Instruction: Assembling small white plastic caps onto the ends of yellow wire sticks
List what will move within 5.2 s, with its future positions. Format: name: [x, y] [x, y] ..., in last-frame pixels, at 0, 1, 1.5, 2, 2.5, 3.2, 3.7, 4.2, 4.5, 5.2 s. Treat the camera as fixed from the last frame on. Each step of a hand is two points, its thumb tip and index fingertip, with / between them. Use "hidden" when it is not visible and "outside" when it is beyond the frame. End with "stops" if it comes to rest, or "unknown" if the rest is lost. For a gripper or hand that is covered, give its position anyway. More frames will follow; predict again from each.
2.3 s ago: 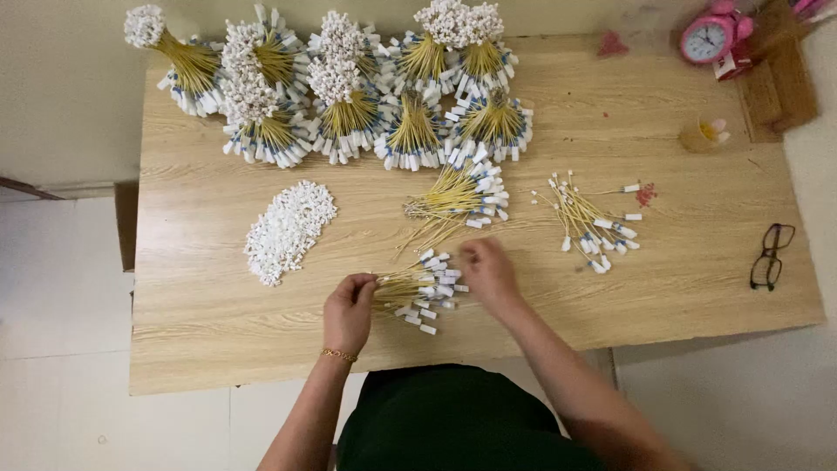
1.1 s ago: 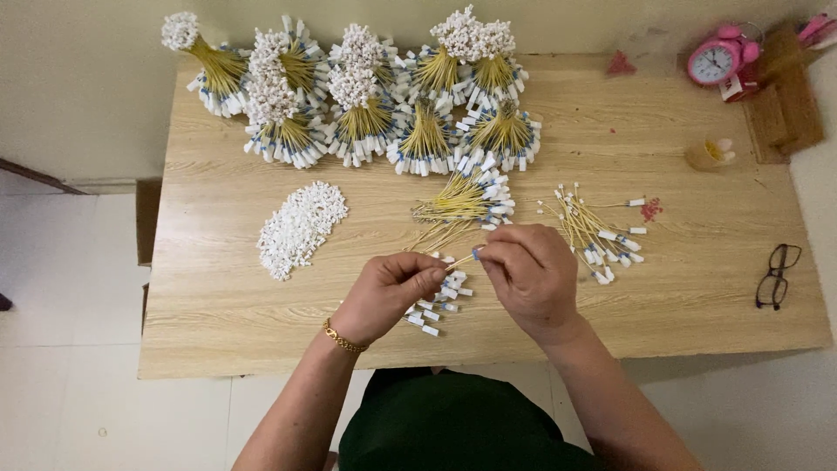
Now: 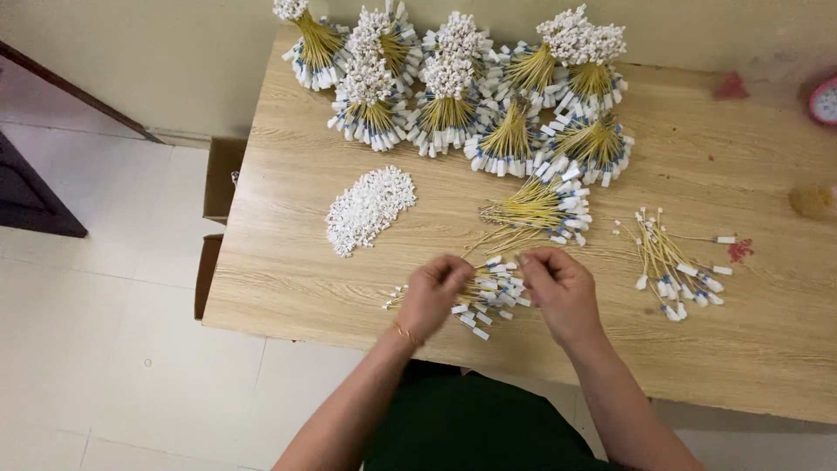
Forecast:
yellow wire with white and blue connector: [515, 266] [535, 275] [541, 287] [548, 284] [549, 283] [550, 284] [545, 286] [546, 280] [539, 280] [548, 280]
small white plastic cap: hidden [465, 250] [498, 271] [506, 273] [507, 273] [509, 274] hidden hidden hidden hidden
left hand: [472, 271]/[473, 273] [461, 248]/[457, 245] [490, 273]/[497, 266] [499, 273]/[507, 267] [500, 273]/[509, 266] [500, 274]/[509, 267] [507, 278]/[513, 275] [505, 273]/[512, 269] [502, 265]/[509, 261] [510, 269]/[515, 265]
right hand: [522, 260]/[518, 262] [515, 272]/[519, 268] [524, 285]/[523, 282] [531, 280]/[530, 286] [533, 279]/[535, 287] [536, 282]/[539, 292] [532, 282]/[539, 294] [537, 278]/[533, 283] [565, 284]/[550, 278] [542, 275]/[547, 279]

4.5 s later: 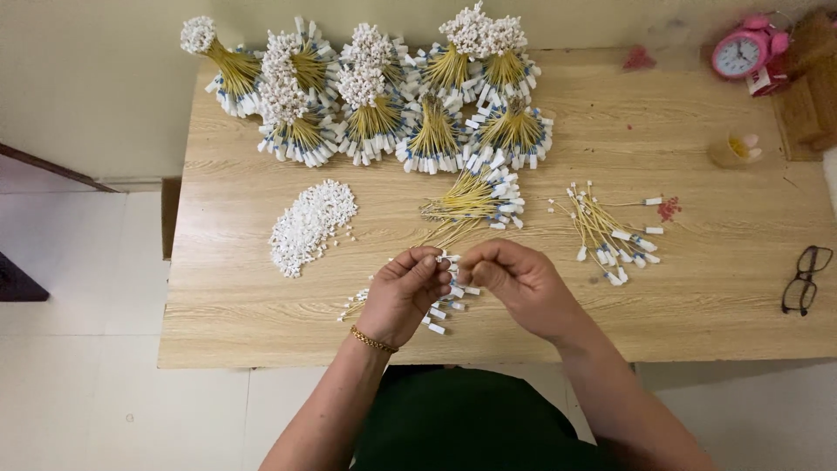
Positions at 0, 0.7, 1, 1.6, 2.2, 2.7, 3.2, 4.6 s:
yellow wire with white and blue connector: [460, 268] [470, 266] [469, 268] [465, 269] [427, 285] hidden hidden hidden
yellow wire with white and blue connector: hidden hidden hidden hidden hidden [468, 232] [475, 250] [474, 260]
left hand: [431, 260]/[439, 254] [438, 262]/[443, 257] [437, 265]/[442, 260] [440, 269]/[444, 263] [389, 286]/[391, 284] [415, 246]/[409, 225] [459, 258]/[463, 254] [356, 246]/[355, 245]
right hand: [474, 268]/[460, 265] [458, 263]/[464, 266] [459, 263]/[466, 270] [451, 267]/[459, 272] [497, 246]/[498, 236] [496, 235]/[495, 227] [502, 251]/[503, 257] [463, 265]/[460, 266]

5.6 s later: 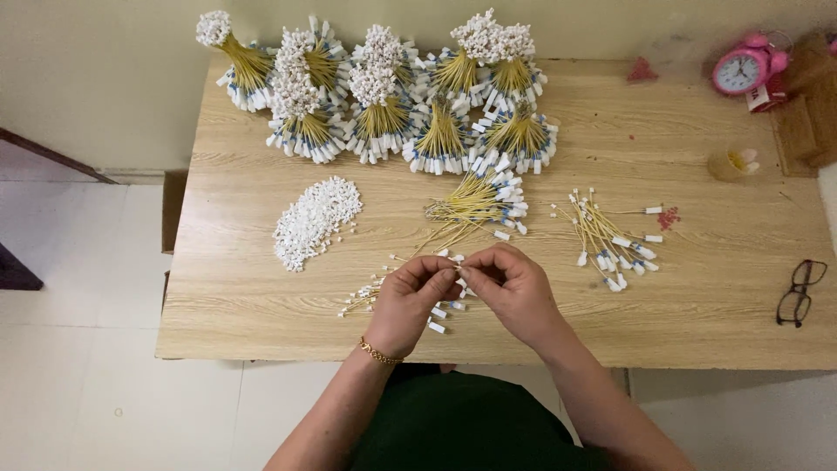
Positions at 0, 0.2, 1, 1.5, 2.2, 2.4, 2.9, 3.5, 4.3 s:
yellow wire with white and blue connector: [481, 270] [487, 265] [471, 266] [472, 268] [466, 269] [462, 260] [464, 268] [466, 268] [459, 269]
small white plastic cap: [456, 267] [459, 268] [436, 258] [440, 264] hidden hidden hidden hidden hidden
left hand: [452, 272]/[454, 266] [453, 270]/[454, 264] [430, 261]/[436, 253] [434, 267]/[439, 258] [436, 268]/[440, 260] [429, 259]/[432, 251] [428, 261]/[432, 253] [432, 264]/[437, 257] [427, 269]/[433, 262]
right hand: [463, 272]/[465, 266] [474, 258]/[473, 259] [458, 267]/[462, 271] [457, 266]/[461, 272] [446, 265]/[453, 269] [452, 251]/[446, 250] [452, 268]/[455, 264] [449, 265]/[456, 270] [444, 264]/[451, 274]

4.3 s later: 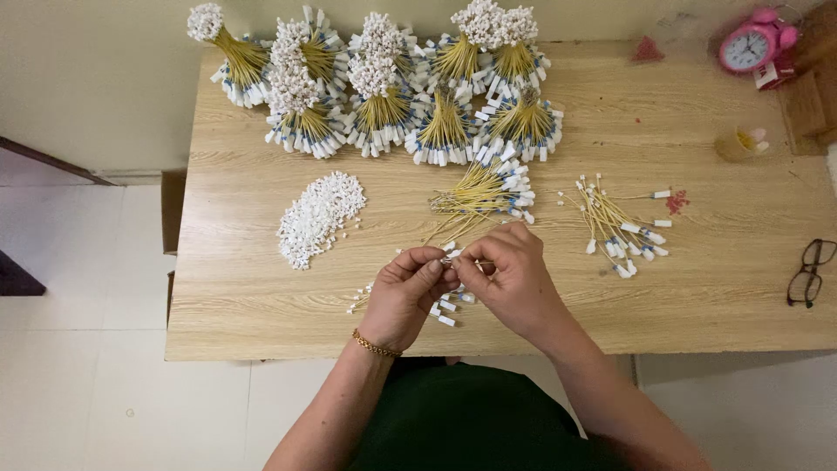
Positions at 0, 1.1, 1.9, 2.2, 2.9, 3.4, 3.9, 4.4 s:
yellow wire with white and blue connector: [471, 263] [471, 266] [434, 287] hidden hidden hidden hidden hidden
yellow wire with white and blue connector: hidden hidden [479, 221] [477, 223] [495, 247] [459, 258] [479, 244] [486, 242]
left hand: [438, 264]/[443, 257] [440, 266]/[446, 257] [398, 283]/[399, 275] [412, 263]/[415, 247] [433, 261]/[438, 263] [441, 266]/[444, 269] [360, 232]/[348, 230] [395, 221]/[392, 222]
right hand: [456, 260]/[464, 270] [456, 263]/[462, 274] [508, 242]/[512, 226] [497, 237]/[500, 228] [551, 234]/[542, 225] [458, 260]/[454, 254] [467, 245]/[466, 244] [471, 243]/[471, 244]

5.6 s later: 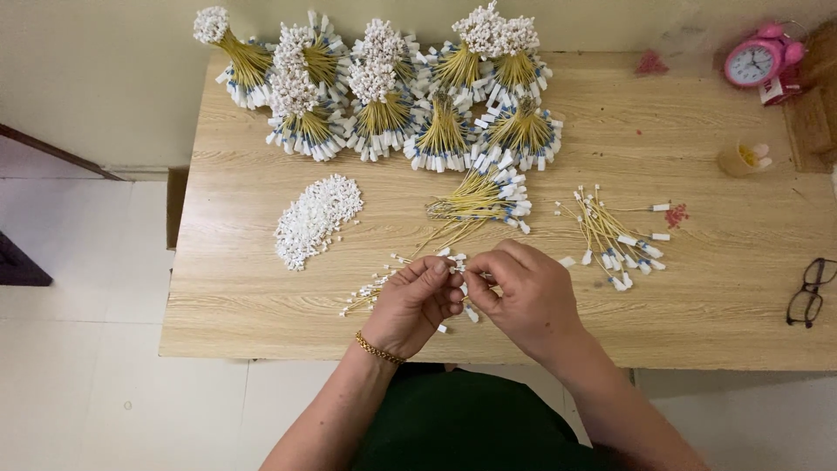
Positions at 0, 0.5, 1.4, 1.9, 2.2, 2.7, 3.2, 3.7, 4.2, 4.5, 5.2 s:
yellow wire with white and blue connector: [492, 275] [488, 273] [473, 274] [466, 275] [465, 274] [461, 273] [458, 274] [459, 279] [410, 282] hidden hidden
bunch of capped yellow wires: [416, 293] [416, 293] [416, 293] [416, 293] [416, 293] [416, 293] [416, 293] [416, 293] [416, 293] [405, 278] [413, 282]
left hand: [442, 265]/[453, 266] [441, 262]/[449, 264] [437, 264]/[442, 270] [429, 262]/[439, 259] [428, 264]/[438, 262] [423, 265]/[433, 260] [422, 267]/[432, 263] [429, 272]/[435, 269] [387, 278]/[387, 274] [353, 291]/[344, 270] [388, 299]/[361, 275]
right hand: [468, 266]/[474, 276] [464, 263]/[470, 273] [455, 265]/[454, 267] [452, 275]/[448, 267] [449, 270]/[452, 270] [446, 267]/[453, 271] [444, 267]/[449, 271] [436, 275]/[444, 277] [429, 299]/[435, 248] [411, 320]/[427, 258] [421, 323]/[421, 266]

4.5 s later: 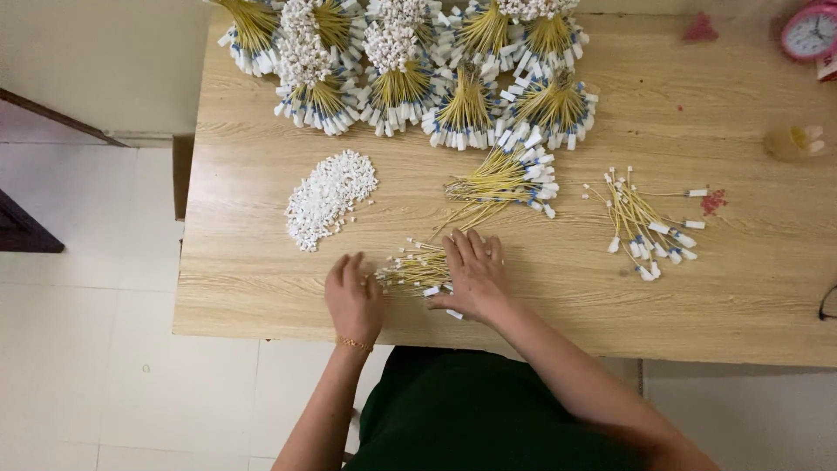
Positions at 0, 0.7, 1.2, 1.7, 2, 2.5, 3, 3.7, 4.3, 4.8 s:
bunch of capped yellow wires: [429, 270] [435, 271] [499, 287] [617, 248] [641, 206] [636, 218] stops
yellow wire with white and blue connector: hidden hidden hidden hidden [512, 204] [506, 207] [496, 236] [492, 249] [494, 253] [505, 251]
left hand: [368, 274]/[359, 252] [405, 283]/[377, 258] [394, 294]/[375, 267] [396, 298]/[384, 273] [397, 299]/[386, 276] [401, 300]/[391, 275] [494, 249]/[491, 212] [439, 262]/[443, 261] [443, 250]/[443, 251] [370, 208]/[369, 208]
right hand: [429, 306]/[447, 242] [438, 308]/[440, 250] [464, 272]/[463, 276] [600, 247]/[598, 224] [621, 228]/[635, 186] [534, 217]/[539, 210] [513, 238]/[517, 225] [530, 258]/[532, 230] [486, 246]/[483, 249] [491, 248]/[489, 252]

